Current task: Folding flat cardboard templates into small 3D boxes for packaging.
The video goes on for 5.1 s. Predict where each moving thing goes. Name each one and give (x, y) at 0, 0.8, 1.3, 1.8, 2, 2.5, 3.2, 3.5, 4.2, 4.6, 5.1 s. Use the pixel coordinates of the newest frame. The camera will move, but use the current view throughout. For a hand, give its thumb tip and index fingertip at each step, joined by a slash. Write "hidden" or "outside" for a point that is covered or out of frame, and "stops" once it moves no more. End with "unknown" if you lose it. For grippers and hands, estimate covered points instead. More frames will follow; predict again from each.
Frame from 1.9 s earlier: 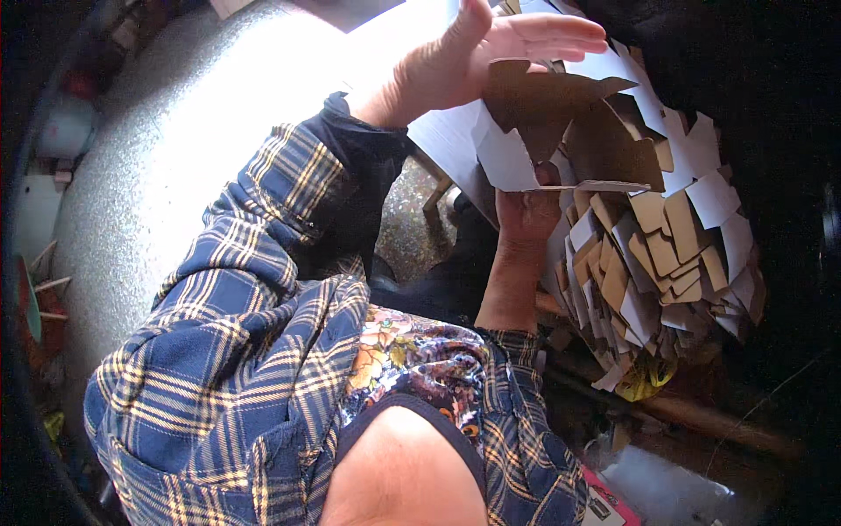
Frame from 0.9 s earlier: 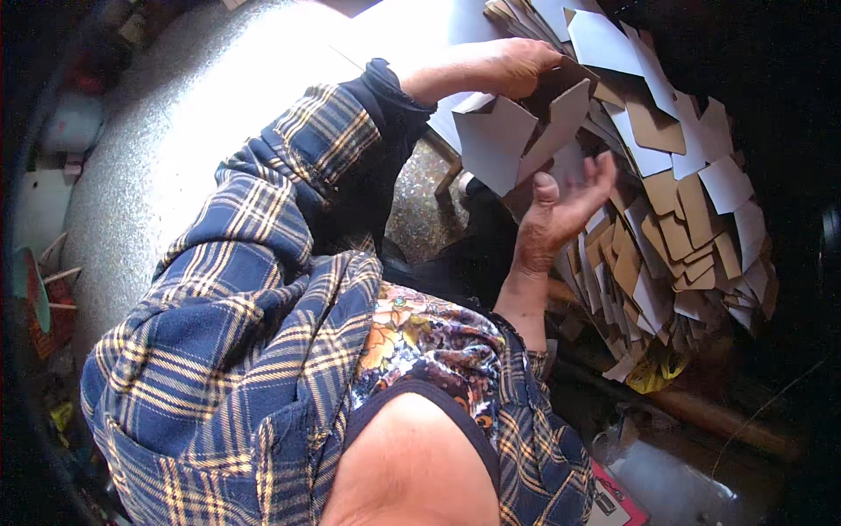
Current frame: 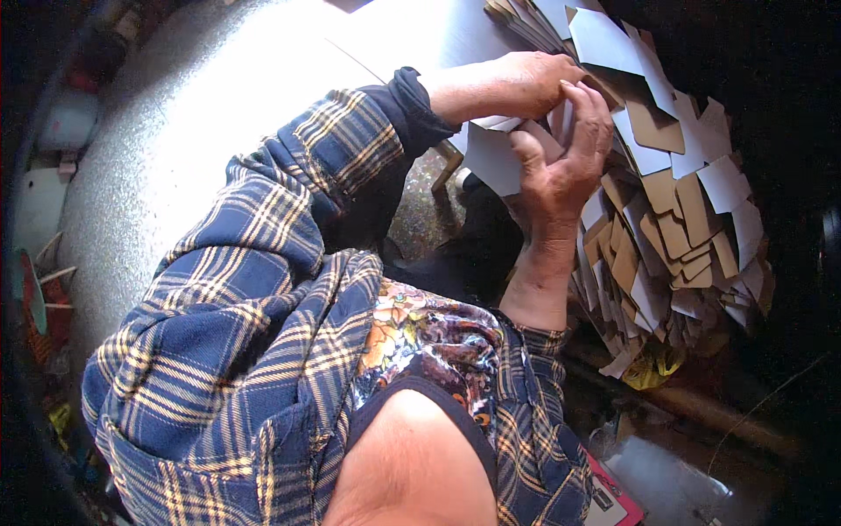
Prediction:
white cardboard box template: (515, 142) (515, 148) (521, 140) (511, 146) (510, 150) (521, 160) (514, 151) (524, 153) (530, 162) (537, 169) (523, 170)
left hand: (555, 101)/(572, 84) (572, 108)/(572, 80) (543, 117)/(571, 74) (545, 85)/(556, 55) (560, 108)/(575, 69) (568, 150)/(593, 101) (585, 124)/(602, 107) (571, 117)/(581, 110) (568, 144)/(576, 129) (546, 183)/(575, 157) (552, 169)/(583, 124)
right hand: (511, 126)/(569, 86) (533, 145)/(552, 144) (538, 142)/(556, 148) (518, 148)/(535, 151) (526, 146)/(545, 150) (540, 143)/(557, 152) (528, 148)/(550, 151) (591, 158)/(593, 146) (599, 166)/(600, 149) (604, 171)/(605, 150) (573, 152)/(583, 122)

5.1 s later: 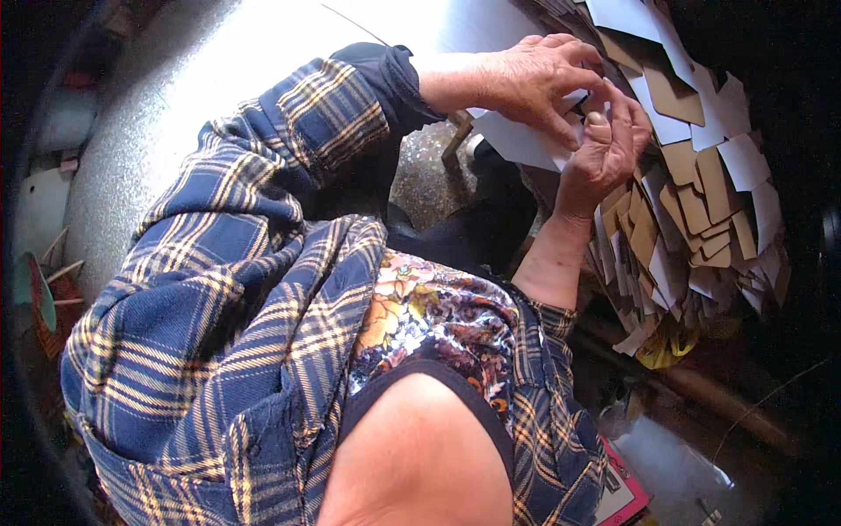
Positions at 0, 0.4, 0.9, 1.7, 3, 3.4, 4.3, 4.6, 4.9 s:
white cardboard box template: (541, 134) (541, 131) (538, 118) (546, 115) (548, 116) (543, 121) (539, 131) (540, 147) (537, 143)
left hand: (572, 134)/(603, 88) (566, 133)/(601, 91) (520, 148)/(597, 66) (518, 149)/(602, 75) (523, 145)/(600, 74) (526, 155)/(602, 83) (551, 126)/(593, 92) (553, 128)/(563, 121) (536, 112)/(552, 112)
right hand: (595, 115)/(604, 85) (585, 116)/(606, 80) (553, 93)/(595, 60) (569, 112)/(597, 73) (567, 113)/(603, 78) (571, 105)/(595, 66) (574, 112)/(591, 70) (567, 114)/(588, 75) (572, 105)/(578, 70)

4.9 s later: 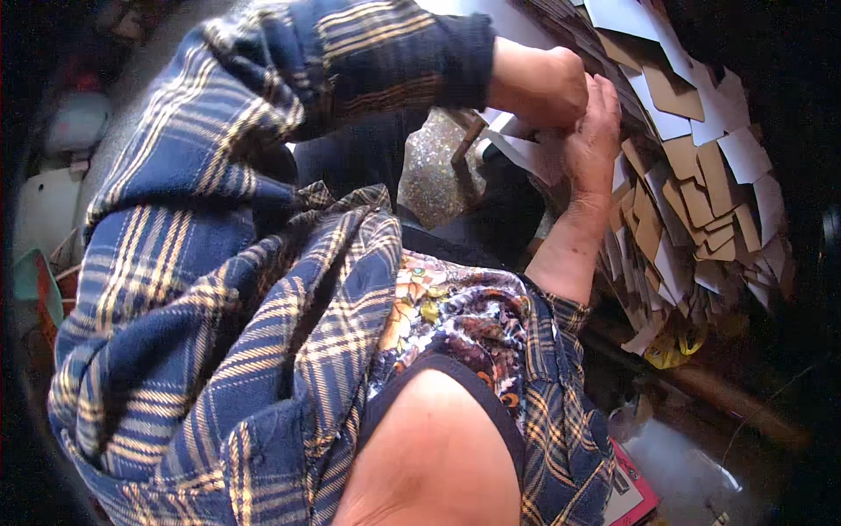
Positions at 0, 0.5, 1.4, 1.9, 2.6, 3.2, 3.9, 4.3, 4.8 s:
white cardboard box template: (541, 145) (539, 140) (527, 126) (533, 120) (547, 120) (552, 115) (551, 116) (569, 66) (590, 70)
left hand: (539, 113)/(555, 114) (535, 115)/(541, 106) (518, 114)/(524, 104) (516, 116)/(554, 109) (502, 148)/(575, 70) (511, 147)/(591, 77) (527, 147)/(606, 87) (564, 81)/outside (570, 81)/outside
right hand: (574, 105)/(579, 70) (563, 111)/(587, 85) (564, 102)/(582, 81) (569, 109)/(583, 79) (567, 112)/(596, 90) (598, 98)/(606, 81) (596, 99)/(619, 84) (556, 116)/(603, 92) (596, 100)/(599, 91)

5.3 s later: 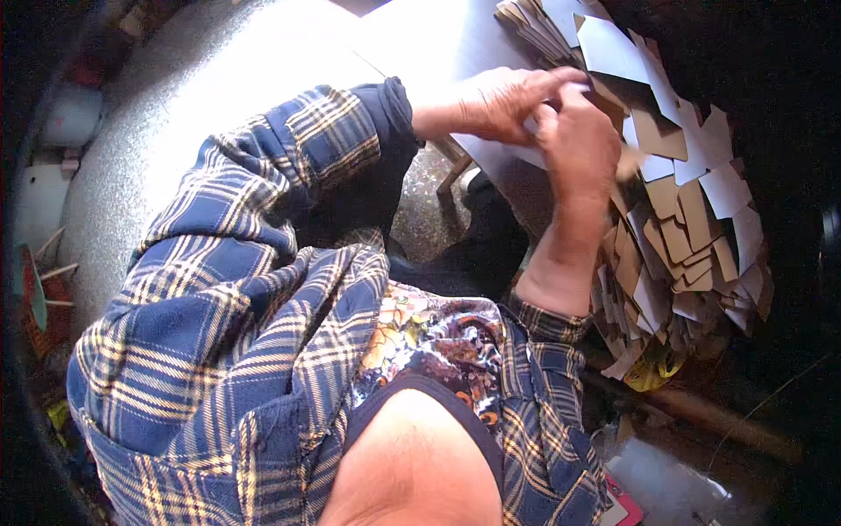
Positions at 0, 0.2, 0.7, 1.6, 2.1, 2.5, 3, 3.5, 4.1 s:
white cardboard box template: (541, 131) (538, 125) (575, 131) (571, 111) (557, 114) (553, 111) (547, 95) (553, 99) (538, 103)
left hand: (548, 142)/(583, 80) (516, 86)/(535, 45) (565, 129)/(586, 99) (537, 83)/(568, 58) (534, 89)/(536, 85) (529, 91)/(531, 84) (524, 88)/(551, 79) (524, 73)/(556, 45) (536, 74)/(565, 48)
right hand: (543, 112)/(556, 103) (552, 106)/(574, 82) (591, 156)/(635, 160) (564, 136)/(591, 123) (562, 134)/(586, 124) (543, 137)/(574, 121) (513, 136)/(543, 115) (597, 110)/(610, 105) (592, 106)/(585, 103)

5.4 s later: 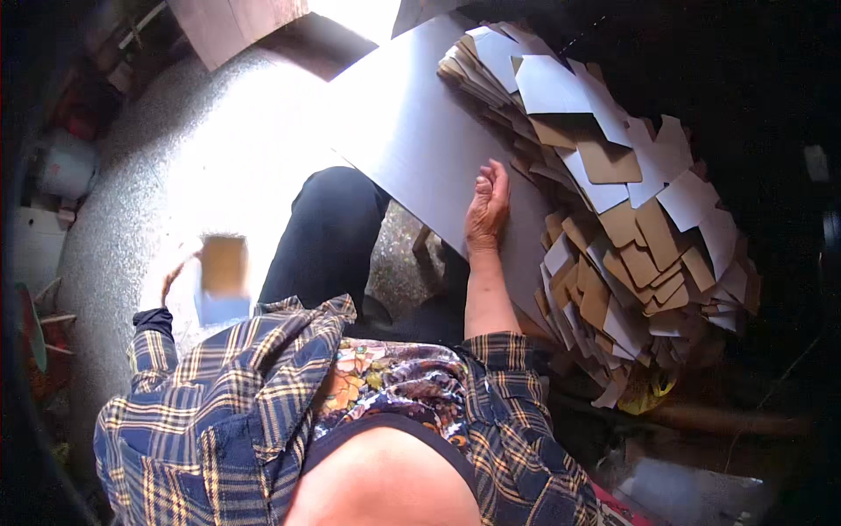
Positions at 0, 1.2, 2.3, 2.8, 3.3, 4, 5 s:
white cardboard box template: (576, 108) (554, 84) (440, 97) (447, 102) (462, 123) (482, 121) (484, 149)
left hand: (185, 234)/(184, 225) (497, 81)/(506, 72) (426, 80)/(436, 82) (430, 97)/(434, 90) (437, 102)/(437, 88) (443, 107)/(442, 86) (440, 73)/(458, 73)
right hand: (486, 176)/(491, 162) (474, 180)/(487, 163) (472, 178)/(506, 157) (469, 176)/(473, 163) (479, 183)/(484, 168) (484, 181)/(495, 172) (518, 181)/(569, 157)

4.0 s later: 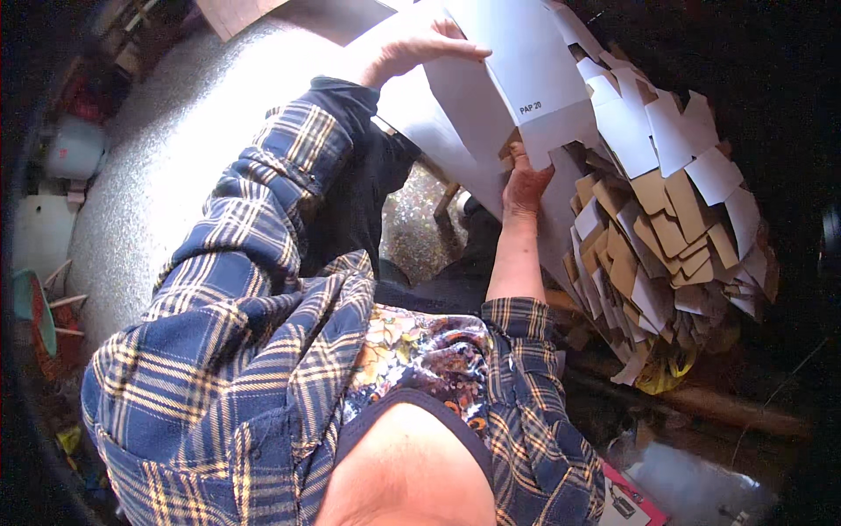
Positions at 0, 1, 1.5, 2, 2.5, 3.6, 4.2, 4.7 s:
white cardboard box template: (513, 82) (517, 107) (510, 85) (498, 87) (507, 91) (503, 83) (507, 84) (499, 89)
left hand: (473, 65)/(470, 46) (469, 31)/(487, 33) (474, 19)/(494, 42) (469, 80)/(479, 36) (464, 98)/(487, 50) (482, 17)/(489, 10) (523, 79)/(534, 28) (512, 72)/(510, 36)
right hand: (513, 144)/(523, 134) (553, 139)/(603, 119) (566, 128)/(585, 107) (551, 127)/(546, 104) (578, 116)/(567, 112) (564, 94)/(556, 83) (558, 94)/(548, 84) (555, 97)/(550, 82)

